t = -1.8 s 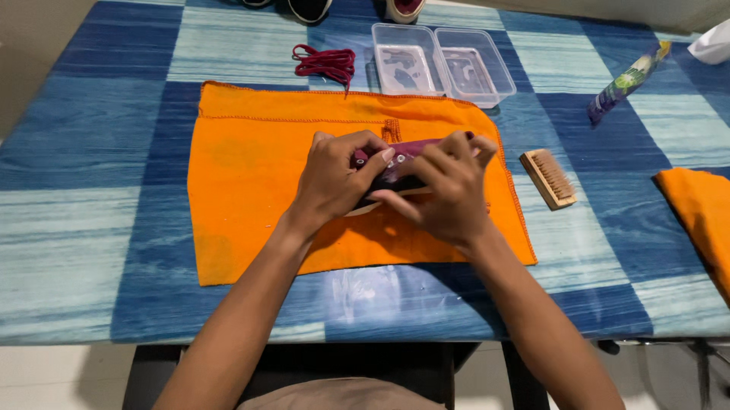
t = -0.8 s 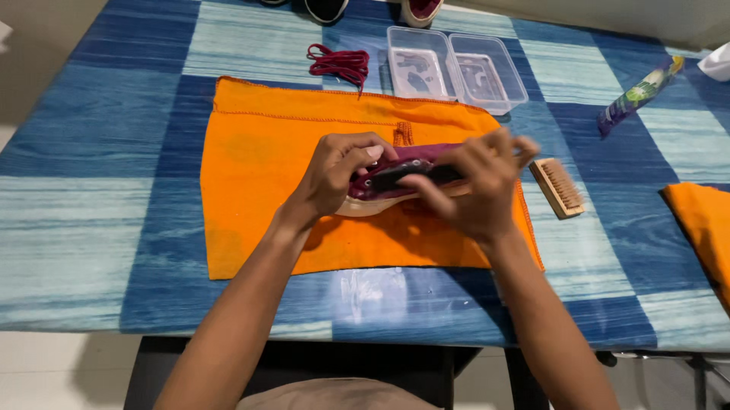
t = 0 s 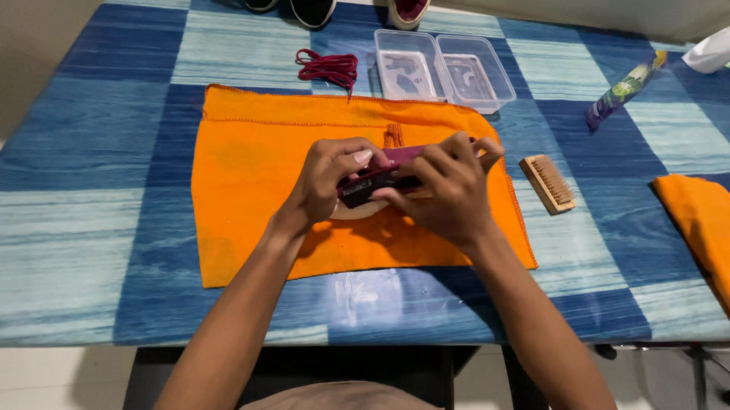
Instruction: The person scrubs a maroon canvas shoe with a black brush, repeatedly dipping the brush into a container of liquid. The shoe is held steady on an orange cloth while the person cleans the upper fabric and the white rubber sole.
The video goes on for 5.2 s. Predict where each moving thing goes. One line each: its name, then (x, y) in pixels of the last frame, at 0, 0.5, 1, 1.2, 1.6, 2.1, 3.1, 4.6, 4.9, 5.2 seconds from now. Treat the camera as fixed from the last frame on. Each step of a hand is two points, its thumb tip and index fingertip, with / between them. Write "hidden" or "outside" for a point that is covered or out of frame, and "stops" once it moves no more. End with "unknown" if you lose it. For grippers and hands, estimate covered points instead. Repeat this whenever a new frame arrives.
black brush: (401, 179) (418, 174) (450, 162) (401, 180) (467, 155) (448, 162) (405, 182) (444, 159) (408, 178) (453, 152)
left hand: (368, 157)/(388, 166) (369, 155)/(390, 162) (369, 155)/(389, 161) (370, 154)/(390, 166) (364, 150)/(383, 173) (362, 151)/(387, 162) (367, 150)/(389, 167) (369, 148)/(393, 164) (370, 149)/(393, 165) (367, 137)/(393, 162)
right hand: (379, 186)/(404, 177) (393, 177)/(422, 169) (433, 160)/(461, 157) (377, 186)/(404, 180) (441, 164)/(477, 151) (427, 163)/(459, 156) (381, 189)/(409, 179) (425, 162)/(457, 148) (382, 181)/(416, 165) (434, 155)/(470, 141)

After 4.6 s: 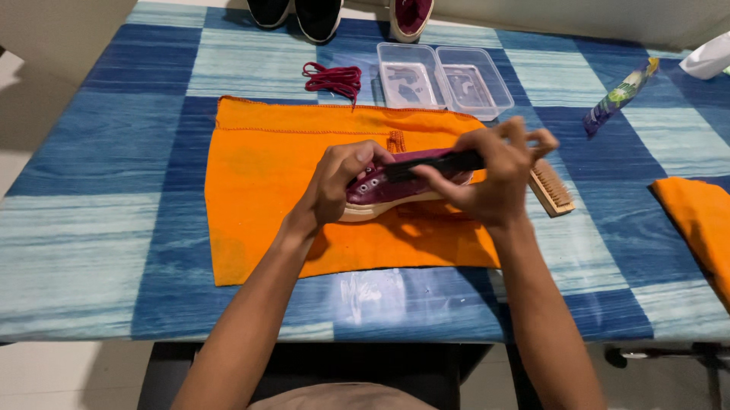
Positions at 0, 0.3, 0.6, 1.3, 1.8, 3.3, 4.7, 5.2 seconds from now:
black brush: (445, 164) (411, 182) (453, 157) (482, 154) (446, 172) (490, 168) (472, 174) (431, 188)
left hand: (373, 153)/(396, 168) (374, 154)/(396, 170) (371, 143)/(396, 167) (377, 148)/(396, 172) (388, 171)/(393, 170) (402, 179)/(401, 172) (395, 190)/(395, 187) (398, 178)/(409, 168)
right hand: (427, 167)/(457, 153) (386, 185)/(418, 170) (435, 160)/(469, 147) (457, 156)/(495, 148) (426, 178)/(459, 162) (464, 178)/(499, 159) (443, 184)/(478, 163) (406, 195)/(438, 179)

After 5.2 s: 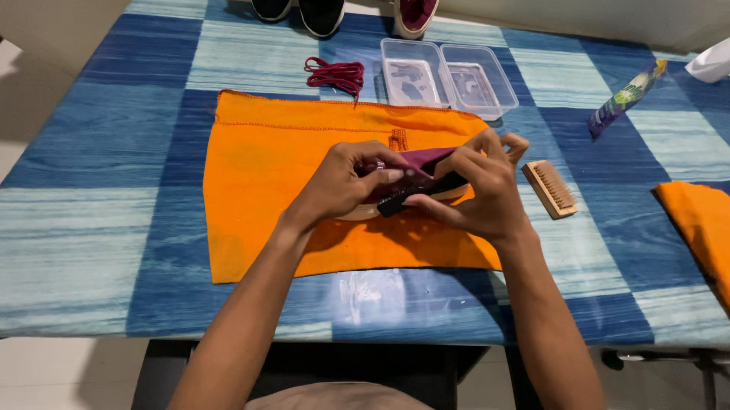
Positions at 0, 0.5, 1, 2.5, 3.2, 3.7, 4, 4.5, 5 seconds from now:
black brush: (433, 188) (440, 181) (462, 173) (467, 181) (500, 170) (504, 168) (497, 169) (478, 174) (468, 178)
left hand: (399, 177)/(411, 167) (393, 166)/(401, 154) (391, 163)/(399, 154) (393, 164)/(401, 150) stops
right hand: (408, 194)/(440, 179) (416, 189)/(447, 172) (437, 185)/(470, 167) (442, 190)/(477, 175) (475, 175)/(517, 165) (476, 170)/(517, 159) (471, 175)/(511, 161) (452, 179)/(492, 165) (444, 182)/(485, 168)

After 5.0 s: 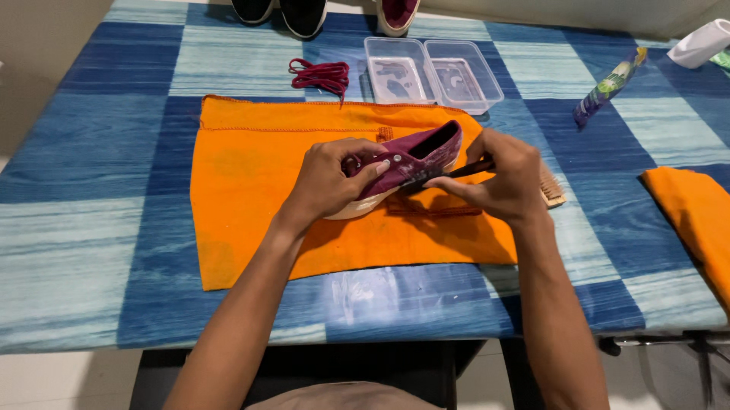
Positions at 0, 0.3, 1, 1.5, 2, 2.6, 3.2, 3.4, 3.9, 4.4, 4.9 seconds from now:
black brush: (456, 173) (444, 177) (435, 183) (414, 189) (412, 189) (442, 172) (417, 185) (428, 179) (442, 171) (432, 176) (416, 185)
right hand: (433, 178)/(472, 163) (414, 182)/(456, 167) (403, 189)/(443, 175) (387, 200)/(424, 186) (387, 200)/(422, 181) (417, 177)/(456, 160) (387, 193)/(424, 180) (398, 187)/(435, 169) (420, 174)/(460, 163) (400, 180)/(440, 170) (389, 191)/(428, 175)

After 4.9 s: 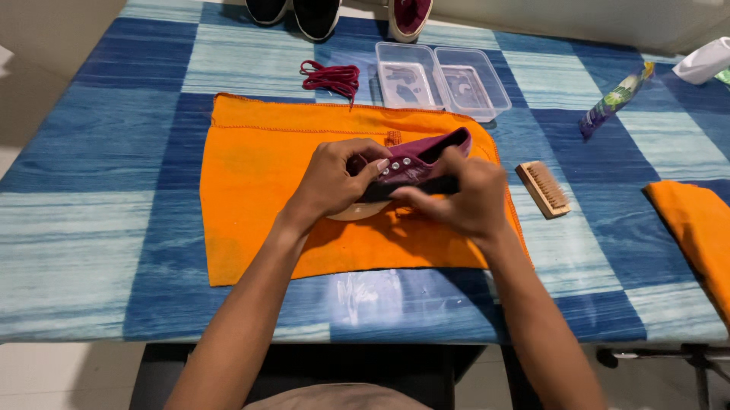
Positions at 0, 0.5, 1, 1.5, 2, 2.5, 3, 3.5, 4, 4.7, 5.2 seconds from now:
black brush: (424, 188) (425, 188) (431, 187) (434, 186) (464, 169) (478, 162) (473, 166) (456, 176) (450, 179) (466, 172) (455, 174)
right hand: (397, 193)/(437, 178) (396, 196)/(433, 180) (404, 192)/(441, 178) (408, 190)/(445, 175) (435, 170)/(475, 161) (456, 156)/(499, 156) (445, 166)/(484, 159) (433, 187)/(469, 169) (427, 188)/(464, 172) (444, 183)/(482, 163) (427, 184)/(469, 165)

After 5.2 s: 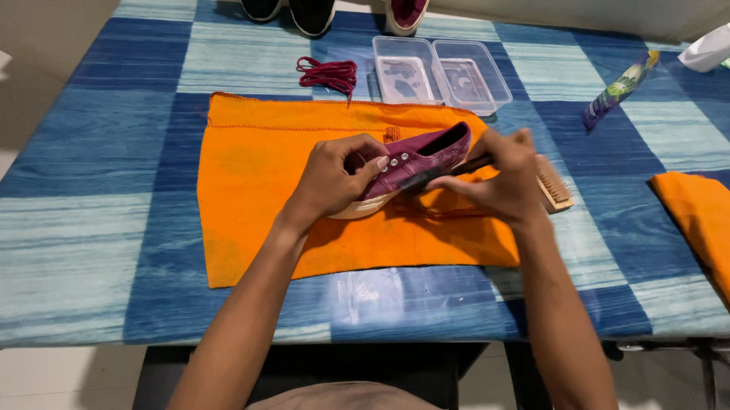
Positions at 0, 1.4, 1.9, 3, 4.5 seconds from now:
black brush: (455, 171) (447, 174) (457, 171) (457, 167) (435, 178)
right hand: (427, 182)/(469, 162) (418, 185)/(458, 166) (426, 183)/(472, 164) (432, 175)/(475, 155) (407, 186)/(447, 166)

